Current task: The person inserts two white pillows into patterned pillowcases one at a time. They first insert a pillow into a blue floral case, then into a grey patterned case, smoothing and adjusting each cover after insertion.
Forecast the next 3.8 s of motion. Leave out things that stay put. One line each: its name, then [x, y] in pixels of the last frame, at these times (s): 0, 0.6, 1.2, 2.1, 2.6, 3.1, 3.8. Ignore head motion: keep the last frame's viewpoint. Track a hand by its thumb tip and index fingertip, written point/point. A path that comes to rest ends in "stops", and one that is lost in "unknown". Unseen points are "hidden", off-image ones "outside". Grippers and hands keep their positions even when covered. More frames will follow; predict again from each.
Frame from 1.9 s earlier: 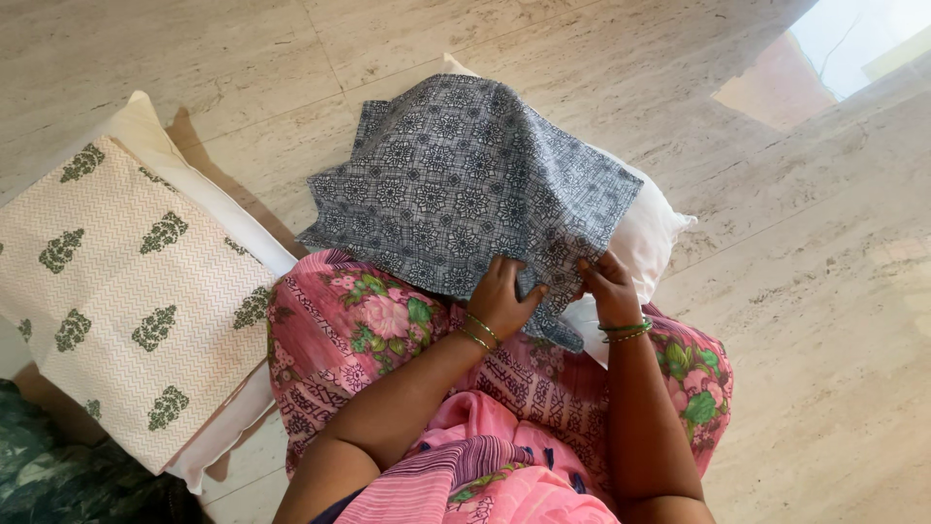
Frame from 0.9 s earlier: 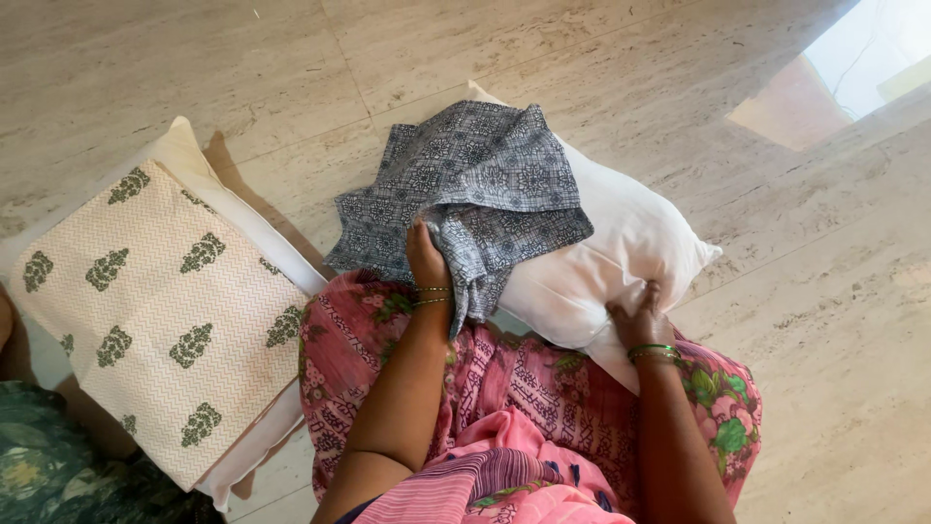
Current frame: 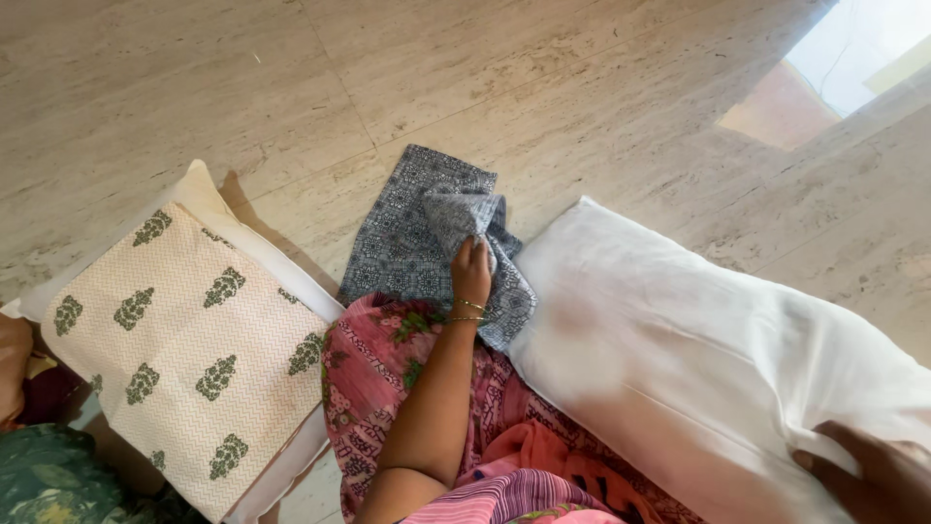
blue-grey patterned pillowcase: [433, 240] [440, 243] [438, 232] [427, 239] [427, 231] [409, 222] [415, 219]
white pillow: [713, 371] [684, 359] [671, 345] [674, 343] [656, 346] [649, 378] [652, 381]
left hand: [480, 239]/[488, 247] [533, 267]/[525, 272] [537, 268]/[526, 276] [427, 237]/[419, 237] [419, 235]/[418, 230] [446, 212]/[439, 211] [477, 192]/[473, 195]
right hand: [786, 417]/[807, 399] [668, 287]/[684, 271] [596, 221]/[622, 233] [720, 210]/[732, 211] [673, 230]/[677, 225] [587, 268]/[592, 246] [561, 273]/[564, 233]

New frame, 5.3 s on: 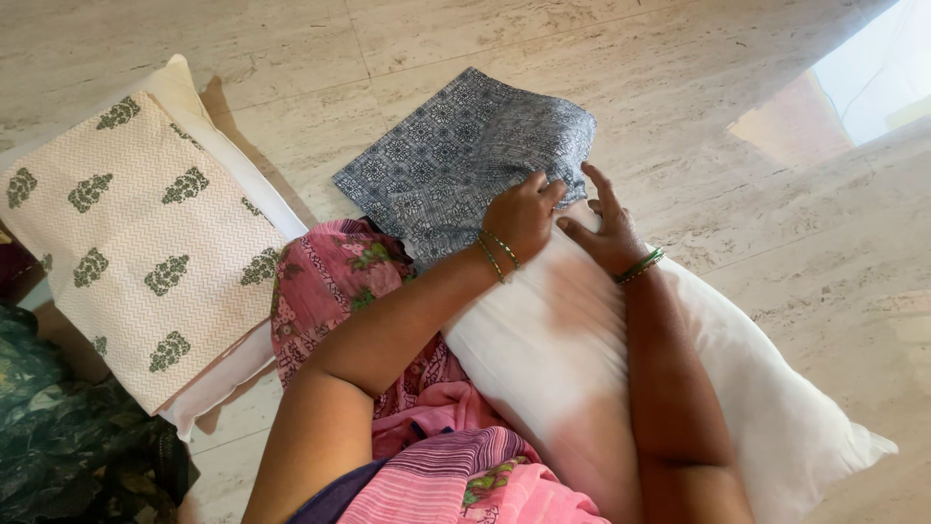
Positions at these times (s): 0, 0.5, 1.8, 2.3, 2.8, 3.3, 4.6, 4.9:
blue-grey patterned pillowcase: [473, 160] [485, 166] [524, 194] [581, 187] [589, 185] [606, 182] [544, 199] [528, 216]
white pillow: [626, 371] [626, 370] [619, 361] [616, 353] [614, 349] [613, 343] [657, 357] [652, 364]
left hand: [550, 205]/[563, 186] [576, 236]/[589, 222] [550, 238]/[568, 211] [457, 202]/[452, 185] [453, 205]/[451, 189] [452, 204]/[451, 183] [484, 253]/[475, 237] [541, 277]/[540, 264]
right hand: [559, 223]/[586, 163] [585, 224]/[589, 187] [602, 219]/[613, 181] [670, 229]/[672, 175] [697, 226]/[702, 174] [722, 217]/[751, 178] [519, 284]/[534, 248] [508, 270]/[512, 236]

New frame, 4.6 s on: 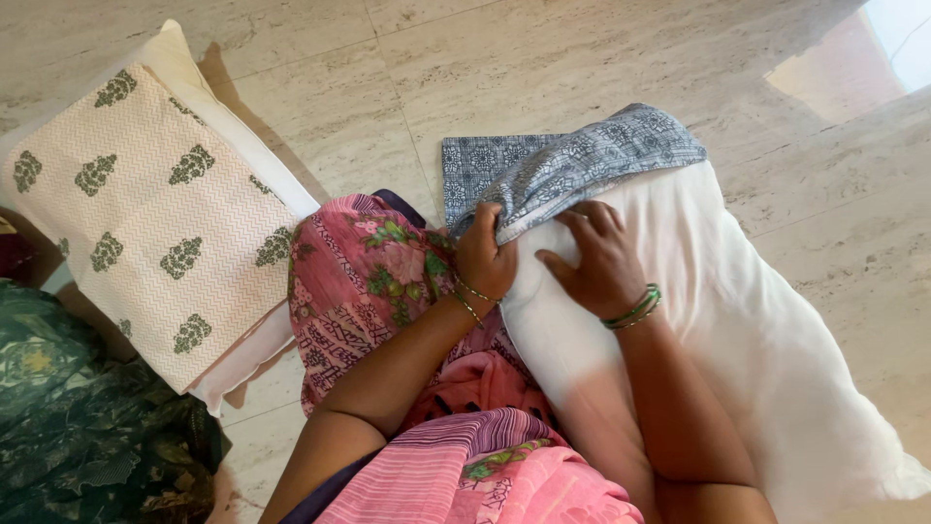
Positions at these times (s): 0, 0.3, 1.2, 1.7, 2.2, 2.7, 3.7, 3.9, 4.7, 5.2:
blue-grey patterned pillowcase: [575, 167] [557, 185] [634, 180] [630, 182] [563, 187] [544, 193] [504, 156] [508, 157] [530, 172] [520, 165]
white pillow: [691, 335] [682, 341] [704, 329] [719, 336] [704, 342] [677, 337] [661, 352] [653, 348] [626, 344] [630, 333]
left hand: [509, 224]/[501, 208] [569, 250]/[568, 237] [577, 267]/[556, 241] [583, 300]/[574, 276] [544, 287]/[529, 272] [518, 301]/[507, 288] [580, 145]/[593, 113] [602, 153]/[609, 144] [648, 232]/[649, 218] [643, 208]/[641, 203]
right hand: [546, 257]/[563, 220] [533, 242]/[537, 207] [585, 209]/[588, 177] [620, 185]/[628, 154] [574, 237]/[565, 216] [690, 195]/[696, 213] [595, 229]/[619, 220] [591, 234]/[611, 218] [581, 243]/[586, 235] [573, 247]/[578, 237]

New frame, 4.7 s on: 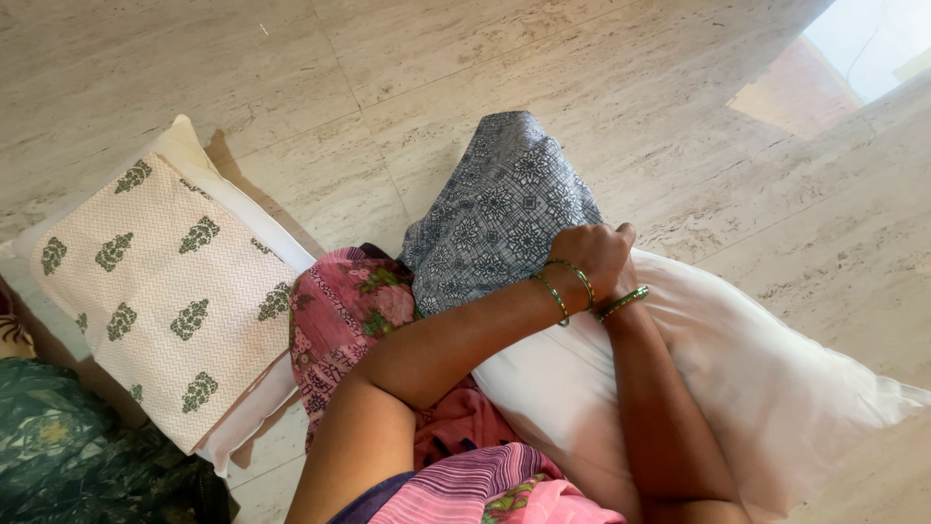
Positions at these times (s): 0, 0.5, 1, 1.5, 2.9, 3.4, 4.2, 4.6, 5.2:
blue-grey patterned pillowcase: [498, 211] [493, 205] [506, 218] [503, 227] [516, 212] [574, 213] [623, 231] [592, 237] [546, 230]
white pillow: [618, 364] [618, 353] [630, 352] [629, 358] [637, 336] [667, 343] [701, 355] [694, 364] [654, 350]
left hand: [615, 253]/[614, 240] [612, 231]/[610, 226] [640, 266]/[636, 264] [555, 301]/[547, 265] [485, 300]/[483, 275] [493, 285]/[475, 259] [542, 355]/[544, 334] [546, 367]/[538, 354] [534, 354]/[525, 357]
right hand: [560, 270]/[564, 262] [552, 276]/[556, 265] [564, 280]/[568, 270] [578, 251]/[578, 242] [512, 285]/[513, 276] [562, 263]/[563, 250] [641, 211]/[641, 199] [616, 214]/[615, 204] [699, 222]/[709, 221]

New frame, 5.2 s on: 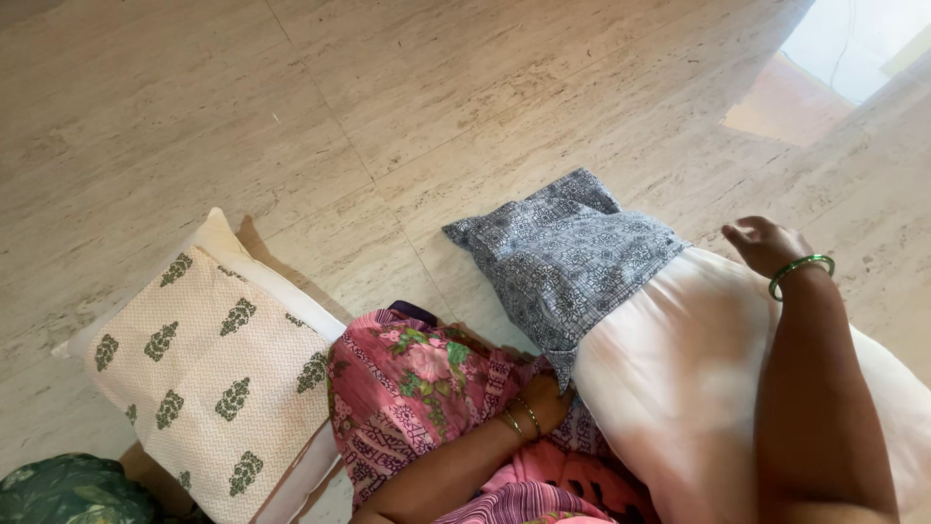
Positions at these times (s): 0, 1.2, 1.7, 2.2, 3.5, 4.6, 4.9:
blue-grey patterned pillowcase: [567, 265] [498, 245] [487, 249] [502, 249] [527, 259] [515, 253] [546, 245]
white pillow: [698, 371] [652, 387] [654, 388] [645, 386] [653, 373] [665, 349] [683, 343]
left hand: [575, 389]/[566, 393] [565, 284]/[541, 244] [555, 243]/[554, 225] [606, 265]/[610, 260] [530, 362]/[523, 328] [513, 365]/[502, 343] [517, 354]/[491, 332]
right hand: [718, 236]/[730, 234] [569, 302]/[608, 302] [556, 319]/[588, 313] [570, 322]/[592, 323] [615, 283]/[618, 278] [538, 341]/[539, 331] [561, 317]/[560, 306]

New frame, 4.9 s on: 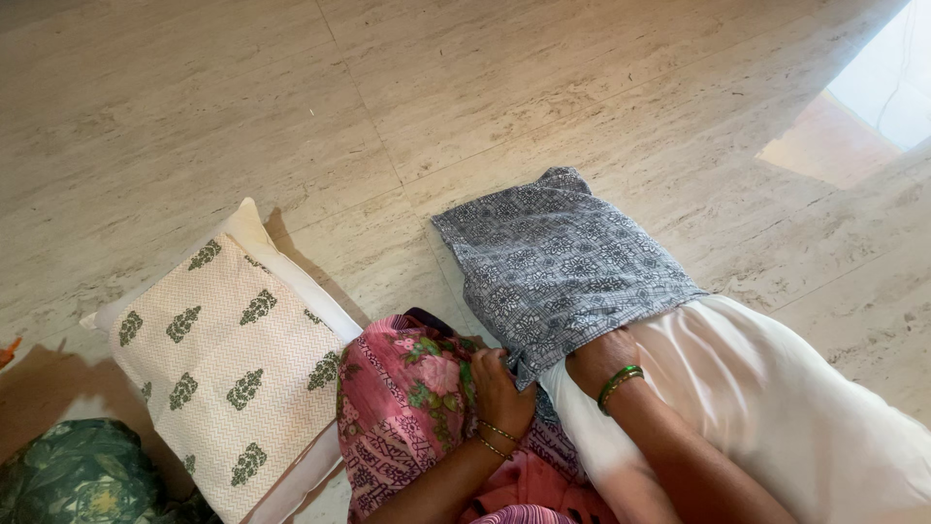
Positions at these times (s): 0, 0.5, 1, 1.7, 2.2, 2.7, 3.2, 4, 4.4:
blue-grey patterned pillowcase: [564, 266] [614, 253] [619, 283] [613, 291] [612, 290] [606, 296] [586, 279] [521, 275] [525, 294]
white pillow: [698, 378] [723, 367] [744, 388] [742, 402] [721, 412] [716, 403] [693, 401] [635, 404] [670, 420]
left hand: [526, 375]/[502, 350] [560, 353]/[551, 327] [646, 406]/[621, 379] [617, 420]/[594, 404] [593, 417]/[583, 403] [593, 423]/[583, 410] [558, 404]/[526, 368] [591, 318]/[586, 303] [641, 419]/[643, 399]
right hand: [574, 341]/[574, 329] [631, 313]/[634, 300] [661, 299]/[670, 280] [647, 285]/[654, 262] [749, 323]/[761, 309] [730, 283]/[756, 298] [690, 293]/[727, 301] [567, 370]/[591, 322] [592, 371]/[606, 336]

